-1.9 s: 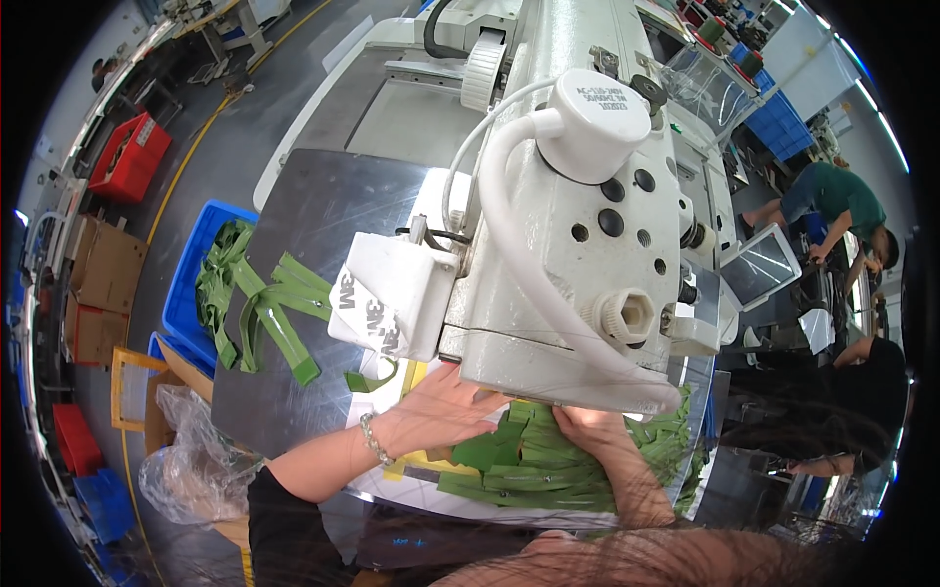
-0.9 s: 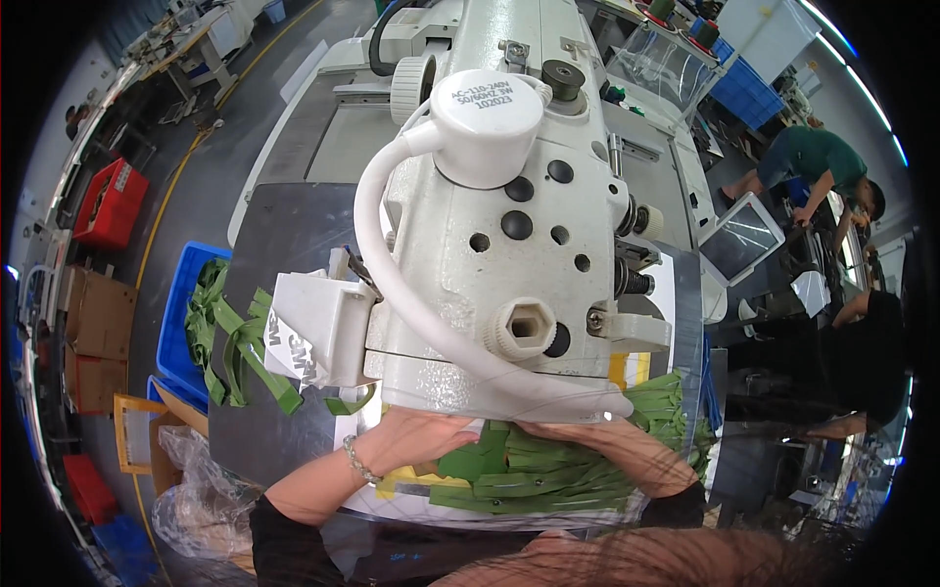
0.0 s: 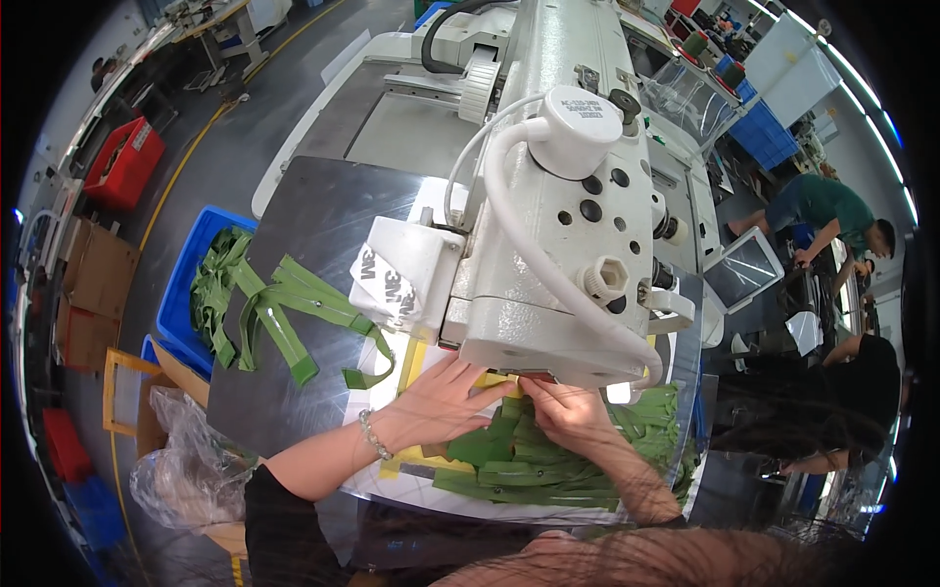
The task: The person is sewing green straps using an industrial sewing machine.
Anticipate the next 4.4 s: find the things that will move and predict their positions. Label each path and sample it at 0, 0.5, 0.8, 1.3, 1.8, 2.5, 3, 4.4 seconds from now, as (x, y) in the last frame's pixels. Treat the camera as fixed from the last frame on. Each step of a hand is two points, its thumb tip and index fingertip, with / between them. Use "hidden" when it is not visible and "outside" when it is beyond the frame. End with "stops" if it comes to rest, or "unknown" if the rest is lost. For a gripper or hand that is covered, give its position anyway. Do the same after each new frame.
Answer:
left hand: (486, 424)/(512, 383) (487, 421)/(515, 382) (488, 421)/(514, 384) (488, 422)/(514, 384) (469, 407)/(492, 367) (468, 391)/(492, 368) (478, 386)/(496, 363) (473, 382)/(493, 354)
right hand: (541, 400)/(529, 386) (558, 389)/(540, 370) (560, 390)/(540, 369) (554, 389)/(533, 372) (548, 395)/(530, 379) (547, 390)/(528, 381) (541, 396)/(525, 377) (510, 384)/(508, 358)

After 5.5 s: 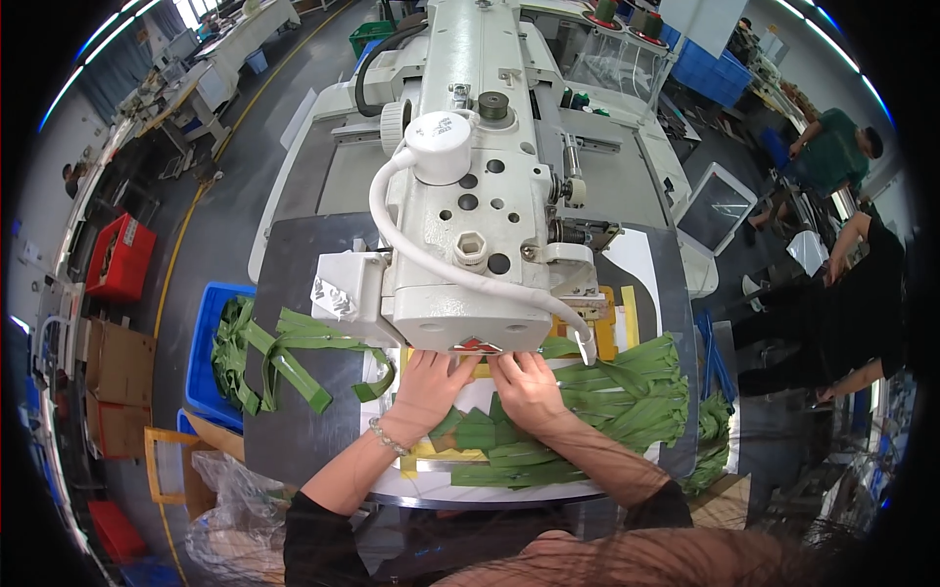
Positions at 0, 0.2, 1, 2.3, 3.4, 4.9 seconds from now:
green zipper strap: (558, 348) (554, 347) (532, 329) (530, 345) (499, 336) (406, 426)
left hand: (469, 380)/(479, 353) (469, 380)/(480, 351) (458, 362)/(447, 329) (473, 384)/(457, 333) (479, 378)/(465, 357) (441, 377)/(431, 360)
right hand: (502, 378)/(499, 353) (500, 376)/(499, 352) (502, 368)/(496, 351) (510, 379)/(516, 371) (514, 358)/(499, 348) (442, 552)/(402, 514)

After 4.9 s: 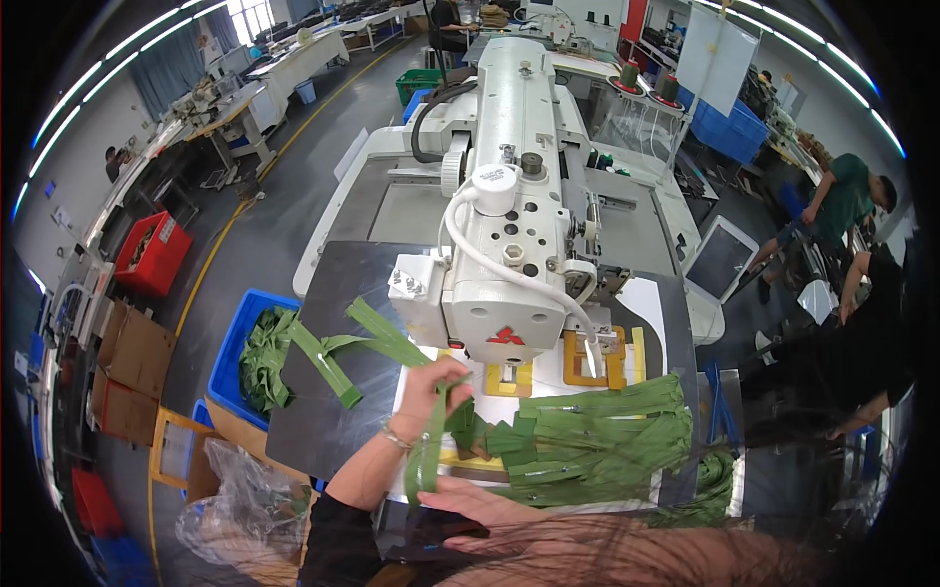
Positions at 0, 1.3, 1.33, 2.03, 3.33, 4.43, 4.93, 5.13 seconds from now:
green zipper strap: (432, 433) (367, 334) (365, 335) (381, 339) (371, 333) stops
folded green patch: hidden hidden hidden (508, 440) (512, 427) (508, 420) stops
left hand: (472, 386)/(465, 372) (298, 327)/(297, 318) (289, 329)/(285, 317) (358, 341)/(358, 334) (497, 450)/(508, 444) (507, 425)/(494, 423) stops
right hand: (452, 542)/(423, 497) (505, 499)/(491, 485) (504, 500)/(490, 485) (512, 510)/(506, 496) (517, 424)/(520, 425) (509, 437)/(515, 426) stops

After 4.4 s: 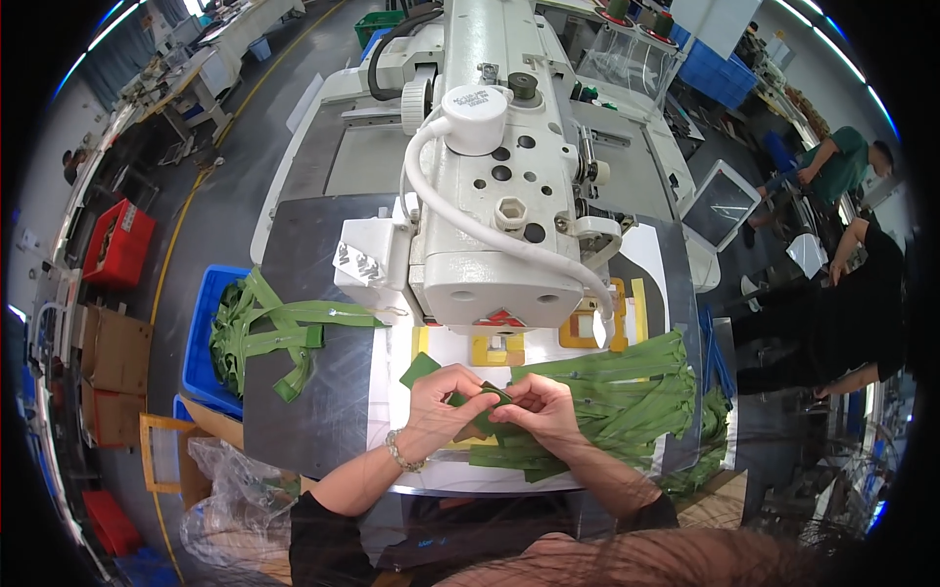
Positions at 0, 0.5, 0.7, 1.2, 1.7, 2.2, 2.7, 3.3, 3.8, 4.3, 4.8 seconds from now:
folded green patch: (495, 392) (495, 392) (494, 392) (492, 394) (491, 391) (492, 390) (493, 402) (489, 391) (491, 390) (497, 346) (498, 340)
left hand: (494, 400)/(480, 399) (496, 401)/(481, 399) (496, 402)/(479, 399) (495, 401)/(477, 399) (492, 395)/(469, 401) (490, 394)/(462, 401) (494, 417)/(468, 423) (492, 406)/(490, 407) (488, 392)/(479, 403) (474, 372)/(463, 379) (495, 394)/(498, 369)
right hand: (498, 412)/(504, 399) (500, 409)/(504, 404) (499, 408)/(503, 405) (499, 407)/(502, 406) (498, 400)/(503, 402) (498, 398)/(501, 399) (496, 421)/(508, 423) (495, 401)/(501, 407) (492, 402)/(500, 408) (500, 347)/(510, 355) (501, 332)/(505, 338)

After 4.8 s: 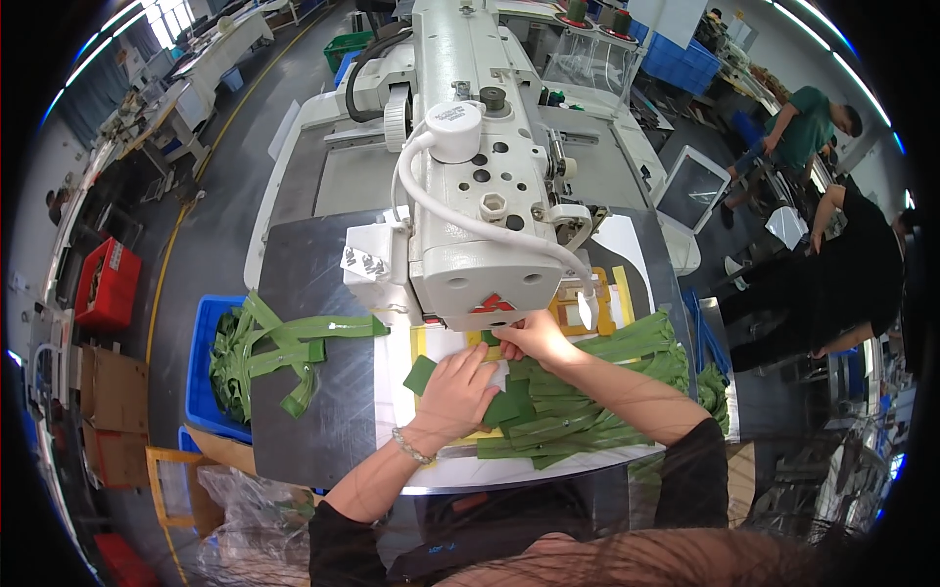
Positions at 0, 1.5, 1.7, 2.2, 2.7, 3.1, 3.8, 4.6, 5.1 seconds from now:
green zipper strap: hidden hidden hidden hidden (573, 358) (580, 385) (572, 354) (584, 354) (552, 331)
left hand: (493, 390)/(494, 366) (469, 368)/(474, 350) (462, 363)/(467, 348) (462, 367)/(467, 353) (479, 380)/(486, 367) (507, 408)/(514, 395) (541, 381)/(544, 367) (529, 382)/(530, 376) (513, 379)/(511, 342)
right hand: (492, 331)/(497, 336) (524, 349)/(508, 342) (530, 357)/(504, 345) (523, 359)/(501, 347) (564, 394)/(559, 380) (596, 405)/(600, 388) (589, 372)/(589, 358) (632, 363)/(634, 352) (614, 337)/(610, 324)

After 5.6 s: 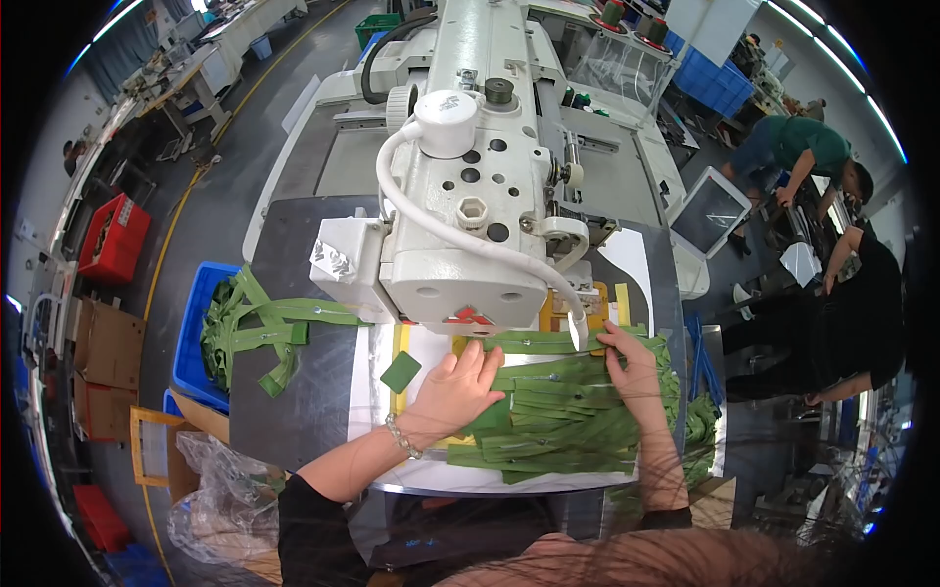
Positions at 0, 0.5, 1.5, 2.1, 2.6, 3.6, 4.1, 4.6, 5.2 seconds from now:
green zipper strap: (538, 343) (508, 344) (504, 348) (506, 349) (538, 341) (615, 319) hidden hidden hidden
left hand: (497, 397)/(496, 350) (490, 402)/(494, 360) (500, 423)/(502, 385) (502, 423)/(505, 386) (503, 425)/(506, 389) (503, 428)/(503, 390) (506, 426)/(506, 389) stops
right hand: (611, 351)/(608, 335) (527, 338)/(522, 312) (536, 355)/(518, 345) (534, 355)/(517, 344) (537, 363)/(526, 351) (506, 356)/(483, 329) (537, 370)/(526, 356) (546, 359)/(527, 352) (543, 356)/(521, 347)

